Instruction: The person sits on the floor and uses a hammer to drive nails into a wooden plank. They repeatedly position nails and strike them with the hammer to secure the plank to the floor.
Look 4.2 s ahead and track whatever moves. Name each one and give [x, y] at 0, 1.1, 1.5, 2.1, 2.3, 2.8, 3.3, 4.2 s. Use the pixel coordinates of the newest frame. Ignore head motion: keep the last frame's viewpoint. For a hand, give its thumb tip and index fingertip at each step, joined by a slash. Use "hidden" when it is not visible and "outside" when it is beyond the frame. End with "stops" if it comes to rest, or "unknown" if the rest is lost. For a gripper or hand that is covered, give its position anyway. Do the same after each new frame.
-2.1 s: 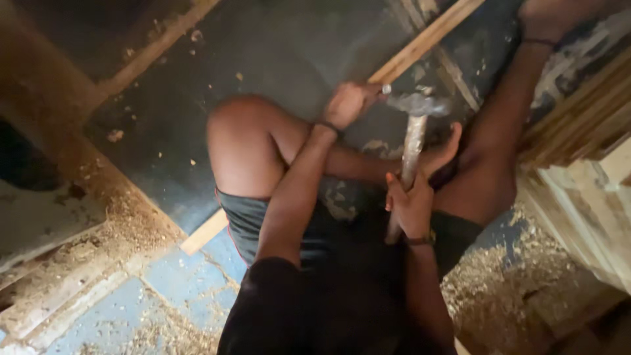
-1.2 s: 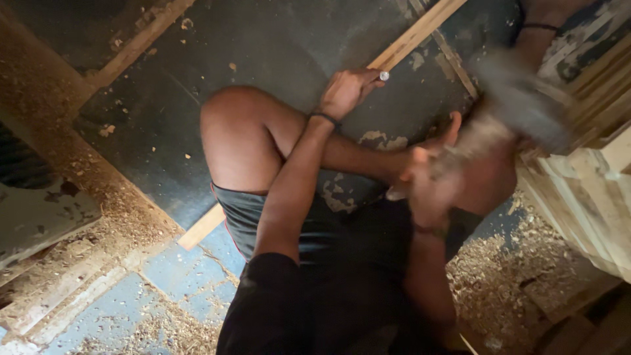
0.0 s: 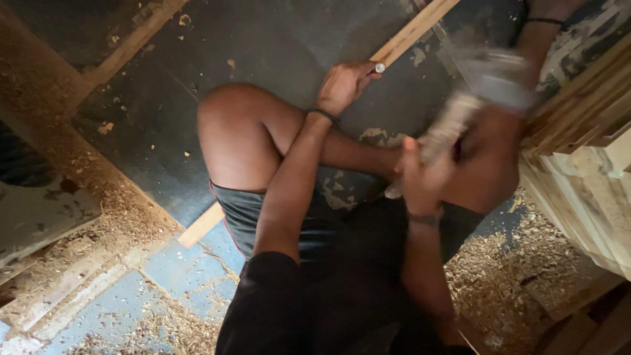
hammer with wooden handle: [456, 120] [548, 179] [432, 96] [466, 114] [496, 121] [398, 128] [392, 150] [430, 179]
nail-like metal punch: [376, 70] [369, 63] [370, 64] [366, 59] [367, 59] [367, 60] [358, 46] [152, 229]
long narrow wooden strip: [371, 67] [371, 67] [371, 67] [371, 67] [371, 67] [371, 67] [371, 67] [353, 88]
left hand: [371, 76]/[377, 65] [370, 69]/[370, 62] [369, 73]/[370, 65] [367, 61]/[369, 52] [369, 64]/[368, 57] [370, 65]/[370, 57] [359, 58]/[357, 50] [161, 232]/[164, 231]
right hand: [408, 139]/[423, 131] [484, 164]/[489, 163] [401, 131]/[411, 124] [420, 148]/[427, 145] [433, 147]/[437, 154] [386, 149]/[391, 151] [392, 147]/[380, 159] [417, 200]/[415, 179]

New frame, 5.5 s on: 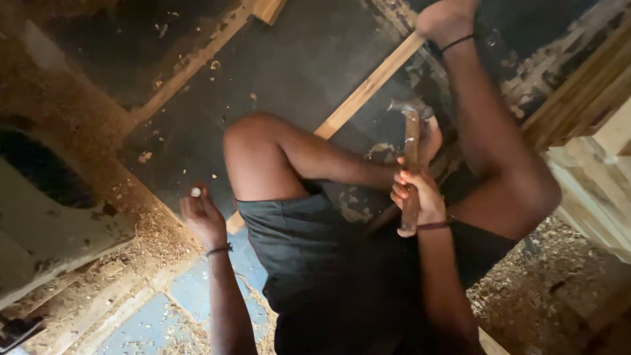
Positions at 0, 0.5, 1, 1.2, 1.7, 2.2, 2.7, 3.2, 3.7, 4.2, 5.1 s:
hammer with wooden handle: [412, 153] [398, 156] [395, 147] [406, 144] [440, 129] [486, 107] [515, 103] [571, 93] [440, 88] [579, 119] [501, 113]
nail-like metal punch: [196, 194] [333, 57] [380, 48] [378, 52] [385, 50] [383, 46] [387, 50] [393, 56] stops
long narrow wooden strip: [360, 97] [385, 63] stops
left hand: [202, 190]/[200, 187] [347, 61]/[348, 54] [385, 54]/[385, 48] [388, 57]/[384, 53] [391, 54]/[390, 50] [389, 49]/[387, 49] [389, 57]/[386, 53] [390, 59]/[389, 57] stops
right hand: [405, 175]/[401, 161] [397, 159]/[389, 160] [383, 161]/[383, 158] [389, 167]/[393, 155] [416, 154]/[424, 158] [437, 140]/[447, 142] [453, 124]/[464, 123] [496, 93]/[499, 96] [424, 129]/[437, 128] [491, 124]/[505, 109] [442, 142]/[453, 143]

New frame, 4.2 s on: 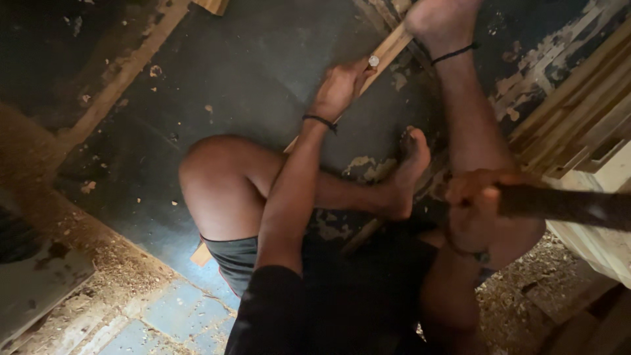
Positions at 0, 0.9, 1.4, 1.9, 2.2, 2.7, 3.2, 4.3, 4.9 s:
hammer with wooden handle: [592, 207] [495, 154] [590, 211] [452, 127] [510, 156] [496, 135] [474, 125] [468, 120] [568, 206]
nail-like metal punch: [371, 64] [369, 68] [375, 69] [369, 72] [369, 72] [377, 78] [359, 65] [352, 57] [362, 66]
left hand: [368, 71]/[366, 67] [369, 74]/[367, 69] [368, 74]/[374, 68] [367, 80]/[369, 73] [367, 77]/[364, 76] [368, 80]/[371, 76] [361, 72]/[361, 67] [353, 69]/[356, 59] [354, 72]/[359, 62]
right hand: [486, 189]/[503, 173] [427, 182]/[439, 180] [492, 189]/[508, 173] [417, 168]/[429, 163] [433, 179]/[441, 176] [436, 163]/[448, 158] [423, 173]/[429, 177] [415, 171]/[420, 175] [463, 184]/[467, 180]

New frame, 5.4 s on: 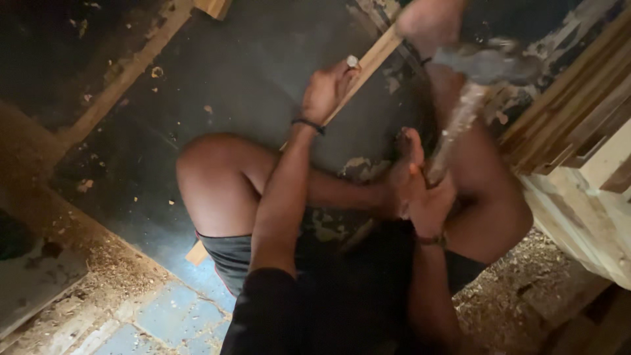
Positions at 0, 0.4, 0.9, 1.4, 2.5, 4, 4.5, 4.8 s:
hammer with wooden handle: [460, 118] [550, 180] [389, 116] [401, 140] [381, 149] [385, 151] [388, 152] [440, 115]
nail-like metal punch: [350, 65] [354, 69] [340, 57] [325, 43] [355, 90] [351, 78] stops
left hand: [355, 71]/[354, 67] [356, 75]/[353, 70] [351, 79]/[348, 79] [318, 39]/[327, 35] [354, 90]/[358, 83] [354, 83]/[349, 79] [355, 82]/[352, 75] [355, 84]/[355, 77]
right hand: [413, 168]/[417, 175] [478, 176]/[469, 183] [391, 154]/[416, 135] [381, 177]/[386, 179] [370, 173]/[375, 179] [376, 169]/[381, 177] [372, 178]/[376, 189] [402, 173]/[417, 168]

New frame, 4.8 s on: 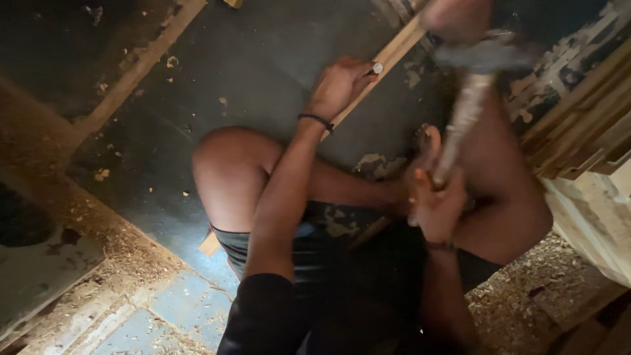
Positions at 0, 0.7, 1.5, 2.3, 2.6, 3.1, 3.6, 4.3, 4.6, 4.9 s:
hammer with wooden handle: [463, 113] [438, 125] [494, 141] [520, 195] [570, 197] [481, 150] [563, 220] [446, 129] [528, 167] [568, 196]
right hand: [419, 173]/[435, 168] [414, 179]/[426, 176] [436, 170]/[459, 166] [437, 211]/[446, 204] [462, 192]/[449, 201] [427, 190]/[439, 185] [459, 213]/[478, 202] [412, 181]/[428, 178] [449, 193]/[451, 197] [471, 192]/[470, 195]

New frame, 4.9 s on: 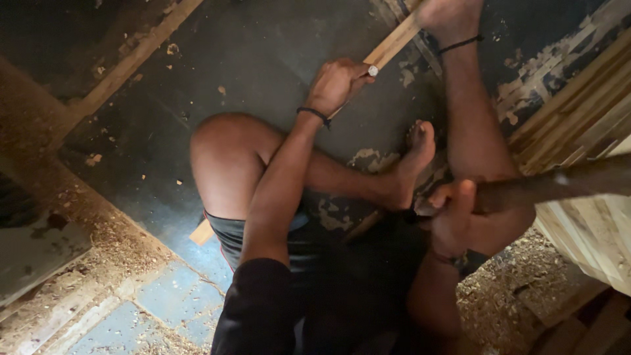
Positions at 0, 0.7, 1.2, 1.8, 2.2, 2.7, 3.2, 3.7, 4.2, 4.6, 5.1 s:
hammer with wooden handle: [557, 182] [452, 129] [524, 153] [428, 123] [534, 158] [398, 110] [476, 121] [436, 119] [452, 119] [557, 181] [407, 117]
nail-like metal punch: [369, 72] [364, 67] [366, 68] [358, 60] [363, 66] [368, 66] [359, 64] [361, 68] [361, 65] [364, 68] [365, 71]
left hand: [370, 79]/[369, 72] [367, 72]/[366, 64] [368, 75]/[366, 69] [361, 67]/[362, 60] [364, 71]/[363, 64] [365, 72]/[365, 64] [361, 70]/[361, 64] [361, 73]/[361, 68] [358, 71]/[362, 64] [364, 73]/[364, 67] [362, 78]/[364, 68]
right hand: [468, 179]/[467, 184] [411, 177]/[422, 174] [441, 177]/[453, 170] [401, 169]/[418, 174] [447, 178]/[453, 170] [392, 149]/[421, 123] [420, 164]/[433, 166] [406, 156]/[431, 144] [410, 168]/[419, 167] [466, 180]/[468, 174] [390, 165]/[410, 152]

